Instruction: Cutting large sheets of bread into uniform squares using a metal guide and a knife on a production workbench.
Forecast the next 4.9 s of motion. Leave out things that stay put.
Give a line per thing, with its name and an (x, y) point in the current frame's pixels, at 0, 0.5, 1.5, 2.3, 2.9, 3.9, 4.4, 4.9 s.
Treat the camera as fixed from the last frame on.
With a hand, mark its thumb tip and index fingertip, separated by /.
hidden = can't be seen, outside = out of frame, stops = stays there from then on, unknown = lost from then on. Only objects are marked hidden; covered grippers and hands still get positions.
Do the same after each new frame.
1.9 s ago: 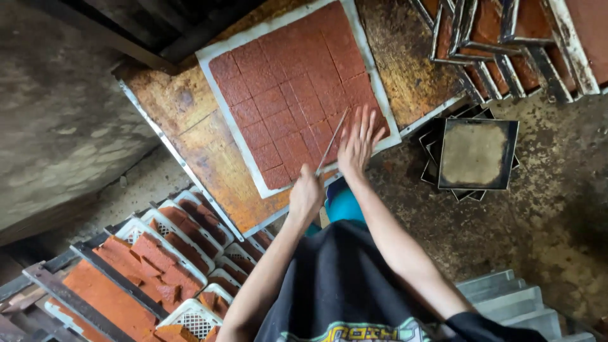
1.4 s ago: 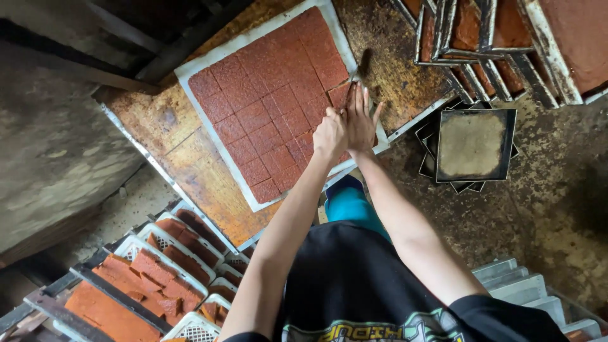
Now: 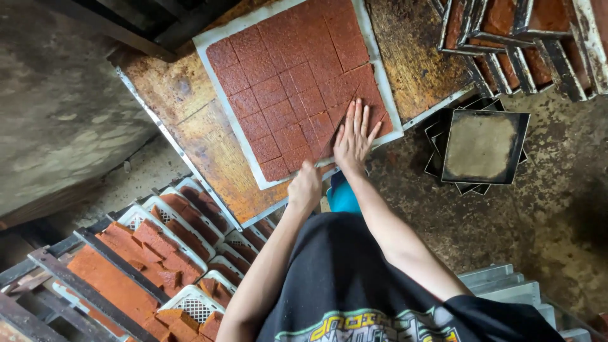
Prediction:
long kitchen knife: (325, 148) (305, 183) (296, 142) (361, 50) (369, 41) (357, 66) (348, 84) (340, 100)
white board with reddish-brown bread sheet: (296, 84) (298, 85) (309, 78) stops
left hand: (319, 170)/(311, 171) (298, 206)/(287, 210) (296, 166)/(289, 172) (357, 74)/(345, 77) (360, 62)/(345, 54) (345, 92)/(335, 87) (335, 105)/(326, 99) (329, 119)/(318, 115)
right hand: (343, 125)/(352, 102) (386, 130)/(411, 127) (427, 123)/(434, 125) (380, 64)/(387, 42) (367, 57)/(373, 33) (364, 56)/(371, 32) (356, 70)/(364, 43) (354, 69)/(362, 41)

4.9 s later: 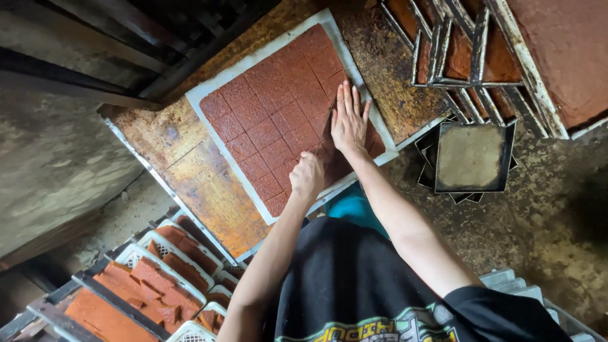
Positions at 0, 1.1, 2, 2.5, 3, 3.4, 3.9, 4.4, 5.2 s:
long kitchen knife: (323, 139) (316, 161) (313, 176) (303, 195) (296, 207) (294, 210) (274, 187) (260, 190) (278, 154)
white board with reddish-brown bread sheet: (291, 119) (291, 119) (291, 119) (291, 119) (291, 119) (291, 119) (295, 115) (294, 113) (314, 112)
left hand: (314, 157)/(303, 154) (307, 185)/(297, 179) (299, 197)/(294, 190) (293, 214)/(290, 219) (292, 229)/(284, 236) (291, 231)/(283, 236) (280, 212)/(272, 213) (269, 215)/(263, 218) (287, 182)/(281, 182)
right hand: (334, 110)/(339, 85) (326, 145)/(331, 122) (311, 181)/(320, 159) (307, 185)/(315, 163) (306, 185)/(314, 164) (306, 184)/(314, 162) (387, 159)/(390, 158) (394, 135)/(404, 144) (430, 133)/(431, 137)

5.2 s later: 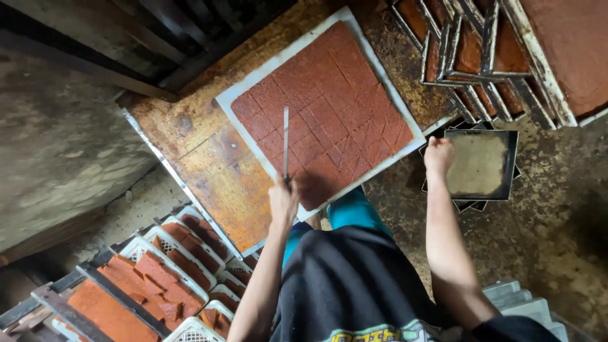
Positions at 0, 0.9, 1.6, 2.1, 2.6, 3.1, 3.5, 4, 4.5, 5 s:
long kitchen knife: (286, 152) (351, 46) (352, 52) (343, 80) (339, 98) (338, 98) (334, 113) (328, 137) (320, 158) (319, 171)
left hand: (294, 180)/(287, 180) (350, 70)/(335, 74) (343, 76)/(329, 71) (339, 101)/(323, 96) (328, 122)/(321, 127) (329, 127)/(319, 121) (324, 140)/(315, 134) (316, 160)/(314, 161) (310, 180)/(308, 181) (310, 192)/(305, 189)
right hand: (434, 136)/(435, 141) (350, 64)/(352, 45) (350, 66)/(352, 46) (351, 62)/(357, 42) (352, 60)/(355, 37) (335, 106)/(341, 83) (337, 107)/(341, 82) (330, 127)/(334, 103) (325, 144)/(329, 120) (321, 160)/(326, 139)

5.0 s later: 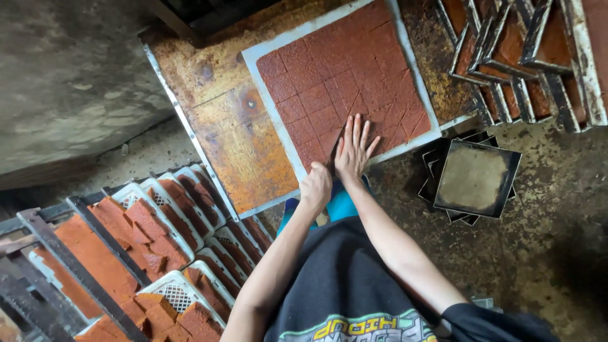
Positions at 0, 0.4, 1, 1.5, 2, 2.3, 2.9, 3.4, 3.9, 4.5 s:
long kitchen knife: (333, 150) (333, 152) (319, 175) (315, 184) (314, 184) (310, 191) (326, 165) (303, 197) (316, 154) (361, 28)
left hand: (321, 170)/(316, 166) (318, 171)/(315, 169) (305, 198)/(302, 199) (301, 206)/(300, 207) (305, 203)/(302, 204) (300, 214)/(294, 215) (317, 183)/(314, 182) (295, 221)/(288, 225) (312, 184)/(306, 180) (357, 58)/(345, 59)
right hand: (340, 138)/(350, 116) (331, 157)/(340, 136) (326, 165)/(332, 142) (326, 164)/(333, 141) (326, 165)/(332, 143) (326, 164)/(332, 143) (327, 165)/(337, 144) (322, 162)/(335, 142) (318, 162)/(334, 142) (376, 43)/(389, 19)

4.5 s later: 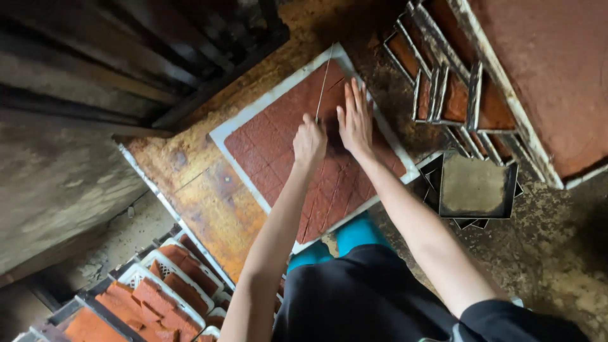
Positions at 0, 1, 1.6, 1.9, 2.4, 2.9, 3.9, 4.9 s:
long kitchen knife: (322, 92) (331, 66) (326, 90) (325, 101) (322, 123) (319, 131) (313, 163) (305, 193)
left hand: (323, 121)/(312, 122) (324, 96)/(314, 95) (318, 112)/(308, 106) (316, 124)/(305, 119) (314, 147)/(301, 142) (310, 157)/(300, 152) (305, 181)/(294, 177) (296, 212)/(286, 206)
right hand: (338, 106)/(346, 84) (327, 91)/(329, 67) (332, 89)/(334, 67) (333, 87)/(334, 62) (334, 85)/(338, 61) (322, 135)/(325, 111) (320, 144)/(323, 120) (311, 177)/(313, 155)

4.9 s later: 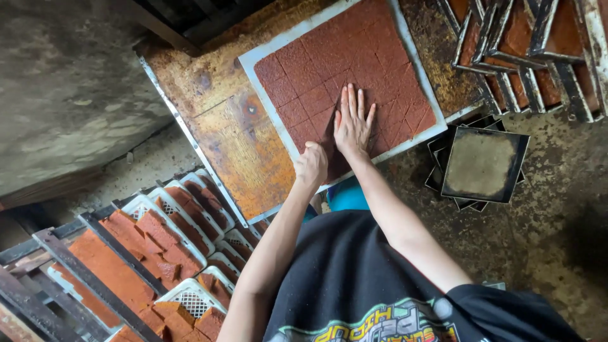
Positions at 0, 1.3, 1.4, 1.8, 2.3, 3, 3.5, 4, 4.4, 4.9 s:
long kitchen knife: (328, 131) (311, 161) (310, 166) (306, 180) (277, 214) (342, 28) (350, 15) (341, 48) (336, 63) (330, 70)
left hand: (316, 150)/(307, 143) (303, 180)/(296, 171) (303, 185)/(295, 177) (304, 203)/(288, 193) (281, 222)/(273, 225) (343, 67)/(328, 56) (338, 44)/(327, 36) (327, 72)/(318, 64) (323, 89)/(315, 86) (315, 97)/(310, 90)
right hand: (337, 112)/(344, 87) (314, 157)/(321, 135) (315, 157)/(320, 135) (313, 157)/(319, 135) (294, 163)/(310, 133) (346, 61)/(354, 33) (347, 37)/(351, 11) (348, 36)/(354, 13) (349, 32)/(356, 8) (326, 101)/(331, 75)

